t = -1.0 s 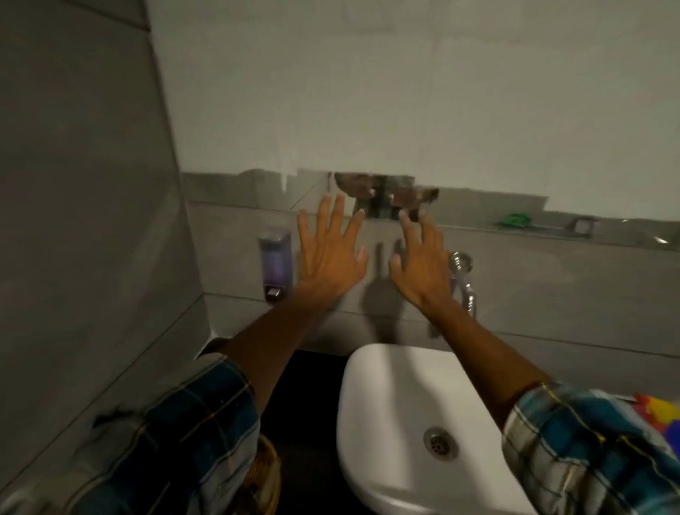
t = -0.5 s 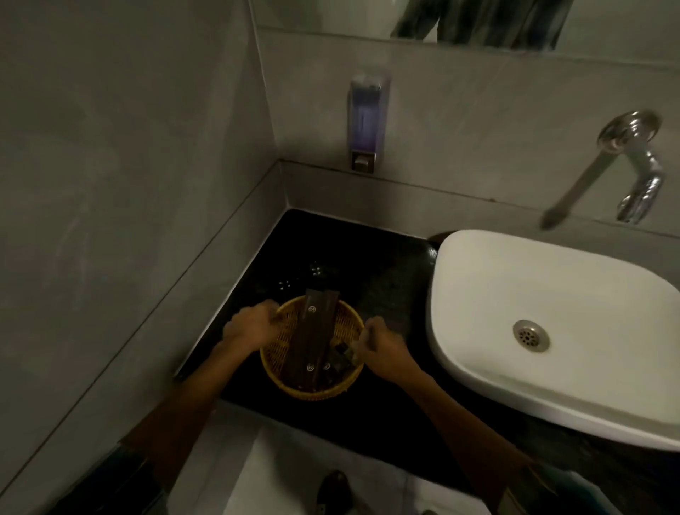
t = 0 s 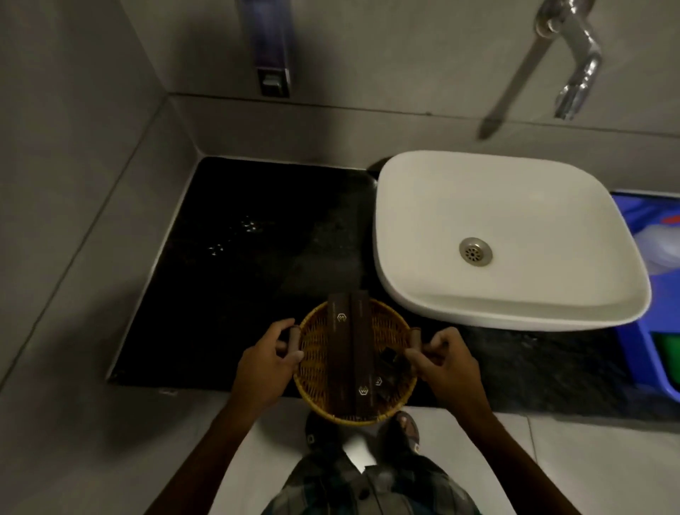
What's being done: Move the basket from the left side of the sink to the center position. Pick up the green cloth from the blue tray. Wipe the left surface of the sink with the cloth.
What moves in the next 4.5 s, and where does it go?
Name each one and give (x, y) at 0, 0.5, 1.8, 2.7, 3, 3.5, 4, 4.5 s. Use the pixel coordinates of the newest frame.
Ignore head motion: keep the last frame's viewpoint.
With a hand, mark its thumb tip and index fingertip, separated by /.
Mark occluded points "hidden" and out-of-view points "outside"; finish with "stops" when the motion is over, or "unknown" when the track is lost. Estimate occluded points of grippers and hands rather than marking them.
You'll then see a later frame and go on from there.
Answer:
folded green cloth: hidden outside outside (190, 307) (198, 256) (267, 236) (278, 179) (223, 181)
left hand: (301, 351)/(293, 319) (430, 313)/(423, 283) (646, 286)/(602, 249) (221, 315)/(197, 289) (225, 262)/(202, 247) (278, 265)/(280, 236) (294, 193)/(292, 179) (246, 190)/(241, 175)
right hand: (409, 356)/(429, 351) (532, 348)/(549, 357) outside/(669, 268) (306, 242)/(327, 221) (318, 230)/(343, 216) (323, 229)/(345, 216) (328, 228)/(345, 215) (333, 230)/(345, 215)

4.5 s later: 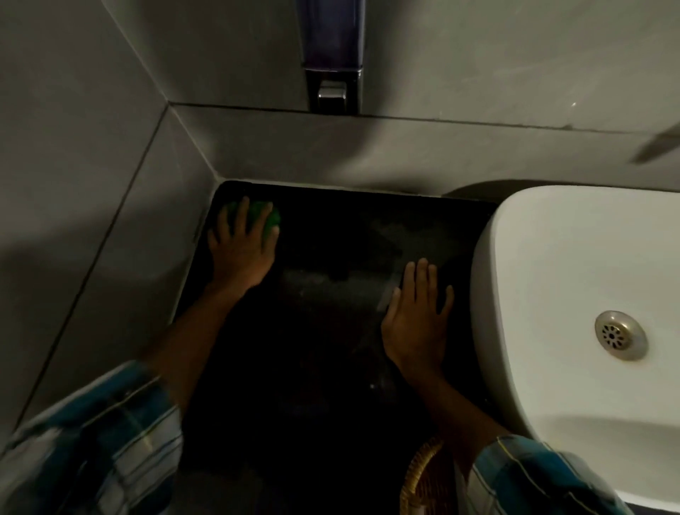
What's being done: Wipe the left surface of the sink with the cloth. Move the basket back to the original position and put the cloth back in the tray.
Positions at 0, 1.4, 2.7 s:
round wicker basket with toiletries: (430, 485) (430, 485) (319, 413)
folded green cloth: (252, 223) (344, 261) (338, 322)
left hand: (282, 230)/(274, 208) (270, 310)/(263, 284) (245, 419)/(241, 381)
right hand: (402, 292)/(417, 267) (324, 287)/(343, 248) (397, 469)/(407, 441)

